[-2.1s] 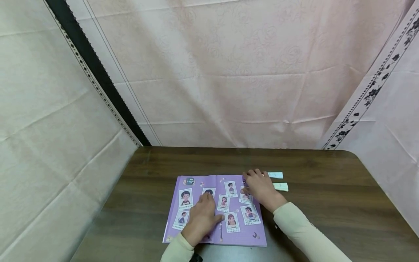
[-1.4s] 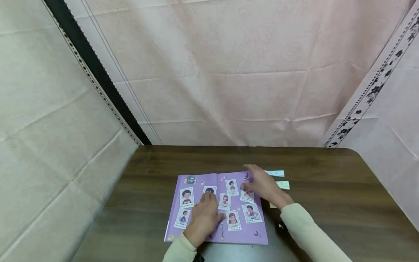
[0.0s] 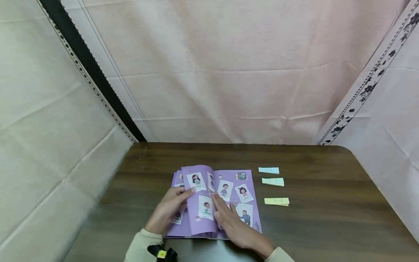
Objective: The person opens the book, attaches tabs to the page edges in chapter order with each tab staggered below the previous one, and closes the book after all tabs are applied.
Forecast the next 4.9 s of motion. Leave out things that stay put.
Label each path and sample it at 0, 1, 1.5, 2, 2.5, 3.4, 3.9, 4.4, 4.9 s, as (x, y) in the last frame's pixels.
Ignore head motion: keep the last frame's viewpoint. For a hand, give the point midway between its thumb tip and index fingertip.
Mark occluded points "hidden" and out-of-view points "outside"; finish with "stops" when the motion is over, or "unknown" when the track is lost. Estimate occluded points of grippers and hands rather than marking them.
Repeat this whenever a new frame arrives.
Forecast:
left hand: (195, 192) (204, 204) (211, 209) (215, 209) (219, 211) (221, 214) (223, 215) (232, 199) (209, 196)
right hand: (214, 203) (210, 210) (215, 207) (223, 208) (238, 190) (239, 184) (237, 174) (233, 191) (225, 198)

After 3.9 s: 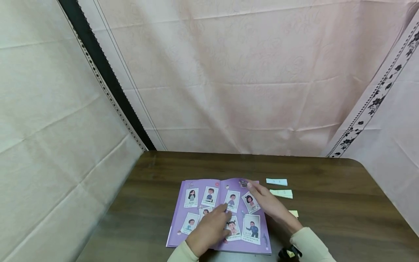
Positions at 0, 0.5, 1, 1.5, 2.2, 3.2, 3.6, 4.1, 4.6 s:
left hand: (231, 224) (240, 207) (217, 204) (188, 200) (189, 196) (225, 227) stops
right hand: (245, 183) (241, 199) (233, 206) (212, 222) (216, 215) (218, 204) (226, 198) (242, 192) (243, 191)

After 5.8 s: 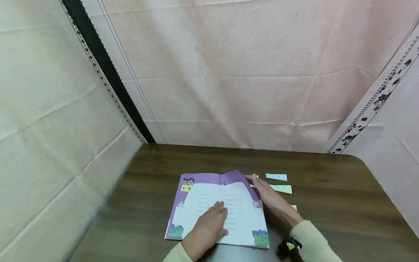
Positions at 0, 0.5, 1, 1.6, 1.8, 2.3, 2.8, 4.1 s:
left hand: (226, 222) (231, 202) (224, 201) (183, 193) (179, 197) (188, 202) (210, 209) (219, 206)
right hand: (245, 176) (235, 189) (230, 195) (213, 212) (211, 214) (211, 214) (216, 211) (242, 191)

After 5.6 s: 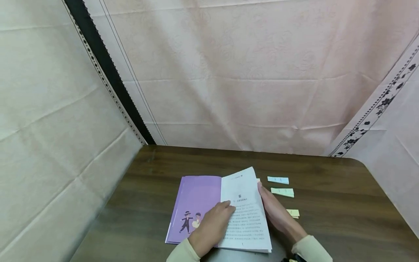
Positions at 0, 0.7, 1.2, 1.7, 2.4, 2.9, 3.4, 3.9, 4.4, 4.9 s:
left hand: (230, 214) (238, 203) (223, 210) (182, 208) (201, 211) (216, 214) (217, 214) (217, 214) (225, 215) (226, 216)
right hand: (253, 182) (242, 196) (234, 200) (211, 218) (214, 219) (224, 221) (237, 208) (243, 192) stops

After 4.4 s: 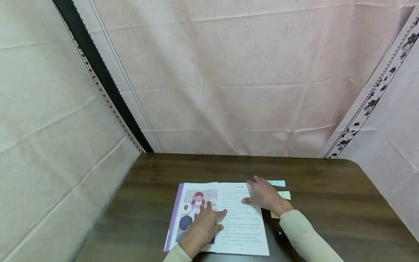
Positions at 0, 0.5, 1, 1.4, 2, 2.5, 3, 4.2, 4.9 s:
left hand: (224, 219) (224, 220) (224, 220) (224, 219) (224, 218) (224, 219) (225, 219) (194, 208) (179, 215)
right hand: (244, 192) (242, 193) (241, 192) (240, 193) (240, 191) (239, 190) (240, 190) (216, 216) (210, 224)

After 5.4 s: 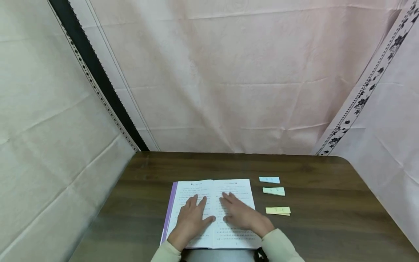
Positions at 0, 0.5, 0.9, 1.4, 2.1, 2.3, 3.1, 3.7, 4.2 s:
left hand: (208, 208) (210, 210) (214, 212) (215, 214) (226, 222) (236, 227) (194, 202) (176, 212) (180, 210)
right hand: (220, 210) (231, 194) (237, 196) (239, 197) (246, 182) (250, 189) (213, 223) (211, 229) (210, 229)

